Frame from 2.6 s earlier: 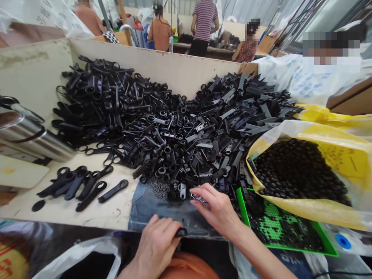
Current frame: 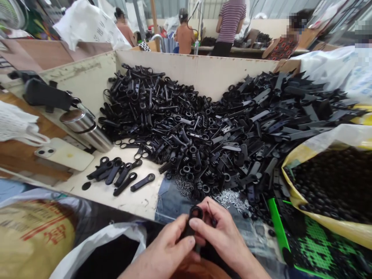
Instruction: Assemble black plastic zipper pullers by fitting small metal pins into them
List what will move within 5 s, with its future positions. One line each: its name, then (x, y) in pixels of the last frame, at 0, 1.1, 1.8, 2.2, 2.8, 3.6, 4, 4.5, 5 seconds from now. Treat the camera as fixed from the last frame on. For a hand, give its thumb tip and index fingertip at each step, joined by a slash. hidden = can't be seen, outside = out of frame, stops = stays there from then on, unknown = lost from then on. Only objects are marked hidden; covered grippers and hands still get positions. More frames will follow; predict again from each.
black plastic puller with ring end: (192, 223) (136, 178) stops
black plastic puller with ring end: hidden (166, 167) (155, 201) (167, 199) (189, 214) (180, 224) (180, 232) (179, 234) (186, 212)
small black plastic ring: hidden hidden (168, 176) (173, 193) (193, 210) hidden hidden hidden hidden
thin metal pick tool: hidden hidden hidden hidden hidden hidden (202, 217) (214, 207) (224, 197)
left hand: (199, 236)/(202, 219) (139, 185)/(144, 174) (160, 188)/(163, 186) (174, 195)/(176, 187) (191, 219)/(200, 206) (176, 236)/(183, 215) (187, 238)/(186, 225) (188, 234)/(183, 221) (186, 213)/(191, 210)

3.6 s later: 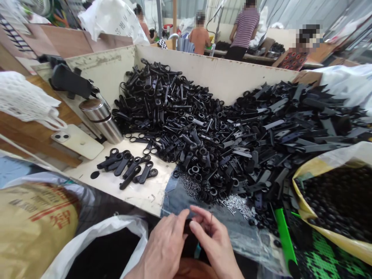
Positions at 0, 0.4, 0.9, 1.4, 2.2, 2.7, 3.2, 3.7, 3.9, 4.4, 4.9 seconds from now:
black plastic puller with ring end: (188, 222) (188, 230) (186, 232) (192, 212) (182, 205) (184, 208) (189, 211) (192, 212) (196, 217) (195, 216) (192, 214)
thin metal pick tool: hidden (212, 218) (224, 209) (235, 200) (219, 203) (215, 208) (222, 218) hidden hidden hidden (201, 238)
left hand: (183, 233)/(189, 214) (197, 236)/(193, 224) (198, 233)/(189, 220) (192, 212)/(197, 210) (195, 202)/(191, 209) (198, 205)/(193, 214) (203, 209)/(195, 217) (206, 210)/(190, 220) (209, 214)/(202, 218) (202, 227)/(200, 211) (199, 214)/(198, 226)
right hand: (192, 222)/(188, 210) (197, 216)/(190, 213) (206, 198)/(201, 189) (225, 192)/(220, 191) (202, 202)/(198, 206) (198, 208)/(195, 209) (205, 214)/(201, 217) (207, 218)/(203, 215) (212, 216)/(207, 214) (207, 214)/(202, 216) (208, 223)/(196, 214)

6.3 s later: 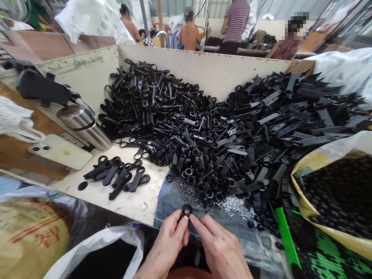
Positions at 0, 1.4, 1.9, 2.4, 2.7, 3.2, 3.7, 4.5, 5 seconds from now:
black plastic puller with ring end: (184, 216) (178, 193) (187, 202) (188, 209) (187, 210) (193, 229) (177, 210) (174, 216) (172, 209)
flat black plastic cover plate: hidden hidden (219, 201) (190, 216) (188, 217) (193, 237) (178, 218) hidden hidden
thin metal pick tool: hidden (237, 181) (219, 191) (198, 202) hidden hidden hidden hidden hidden
left hand: (192, 212)/(192, 224) (188, 189)/(185, 188) (187, 203)/(192, 190) (187, 208)/(189, 198) (190, 209)/(192, 203) (194, 223)/(195, 213) (179, 204)/(183, 197) (183, 210)/(187, 205) (179, 206)/(182, 202)
right hand: (206, 229)/(189, 217) (233, 187)/(236, 192) (224, 195)/(220, 199) (189, 213)/(194, 225) (190, 214)/(197, 226) (196, 216)/(193, 215) (188, 223)/(192, 213) (174, 228)/(174, 225) (171, 223)/(173, 229)

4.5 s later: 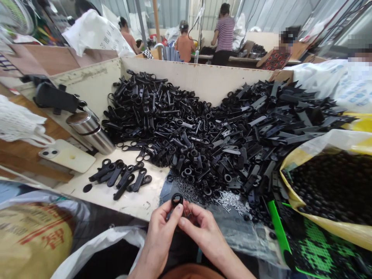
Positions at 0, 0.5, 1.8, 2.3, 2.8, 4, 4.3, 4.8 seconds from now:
black plastic puller with ring end: (176, 209) (173, 203) (124, 171) (121, 169) stops
small black plastic ring: hidden hidden (171, 177) (224, 186) (228, 192) (213, 148) (222, 148) (224, 170)
thin metal pick tool: hidden hidden hidden (233, 183) (237, 187) hidden hidden (231, 175)
left hand: (184, 203)/(187, 199) (180, 199)/(183, 197) (121, 168)/(122, 160) (191, 162)/(203, 158) (177, 144)/(185, 145) (201, 159)/(205, 144) (203, 159)/(206, 156) (206, 157)/(200, 165)
right hand: (177, 220)/(176, 218) (173, 215)/(175, 222) (172, 180)/(172, 177) (228, 181)/(221, 180) (234, 189)/(226, 189) (218, 146)/(219, 151) (230, 143)/(228, 150) (230, 166)/(228, 172)

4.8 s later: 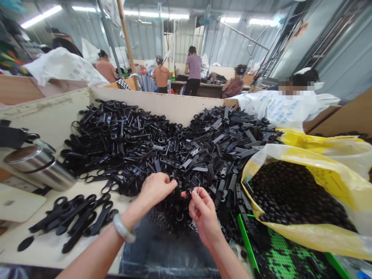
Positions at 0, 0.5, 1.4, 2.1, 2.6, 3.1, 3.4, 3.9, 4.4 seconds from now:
black plastic puller with ring end: hidden (150, 185) (159, 175) (158, 174) (166, 174) (156, 218) (151, 278) (156, 273) (157, 270)
small black plastic ring: (188, 194) (178, 204) (178, 176) (178, 168) (178, 163) (164, 213) (162, 248) (165, 255) hidden
thin metal pick tool: (195, 198) hidden hidden hidden hidden (185, 197) (181, 216) (175, 251) outside
left hand: (174, 181)/(169, 191) (157, 175)/(152, 187) (165, 170)/(162, 175) (167, 173)/(168, 168) (169, 178)/(169, 167) (159, 206)/(166, 198) (159, 255)/(167, 247) (158, 262)/(169, 254) (165, 267)/(172, 263)
right hand: (192, 190)/(194, 196) (180, 197)/(183, 204) (179, 177)/(179, 183) (161, 166)/(167, 167) (180, 157)/(182, 162) (169, 209)/(173, 211) (166, 256)/(167, 257) (168, 266)/(165, 269) (168, 269)/(165, 269)

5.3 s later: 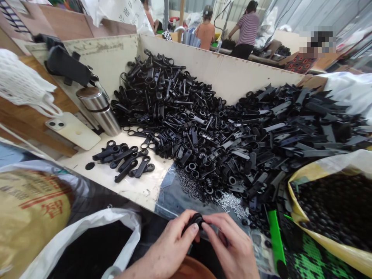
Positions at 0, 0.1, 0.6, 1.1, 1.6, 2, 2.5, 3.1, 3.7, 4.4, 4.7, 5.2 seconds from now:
black plastic puller with ring end: (193, 223) (194, 224) (188, 221) (190, 223) (193, 225) (193, 226) (194, 215) (183, 217) (163, 210) (186, 195) (175, 200) (175, 205)
thin metal pick tool: hidden hidden hidden hidden hidden hidden (220, 214) (206, 210) (208, 207) (211, 205) (204, 200) (205, 206)
left hand: (201, 224)/(205, 227) (199, 225)/(205, 228) (193, 224)/(196, 213) (194, 228)/(198, 218) (196, 233)/(199, 218) (198, 229)/(203, 220) (190, 222)/(197, 207) (193, 226)/(188, 218) (176, 214)/(172, 207) (184, 195)/(186, 200) (185, 200)/(183, 206) (192, 203)/(188, 208)
right hand: (207, 225)/(203, 222) (207, 225)/(202, 225) (199, 222)/(196, 220) (203, 226)/(196, 222) (208, 227)/(200, 224) (206, 227)/(203, 214) (202, 213)/(197, 200) (194, 209)/(185, 203) (211, 219)/(205, 214) (212, 204)/(206, 209) (206, 203)/(201, 208) (193, 206)/(189, 208)

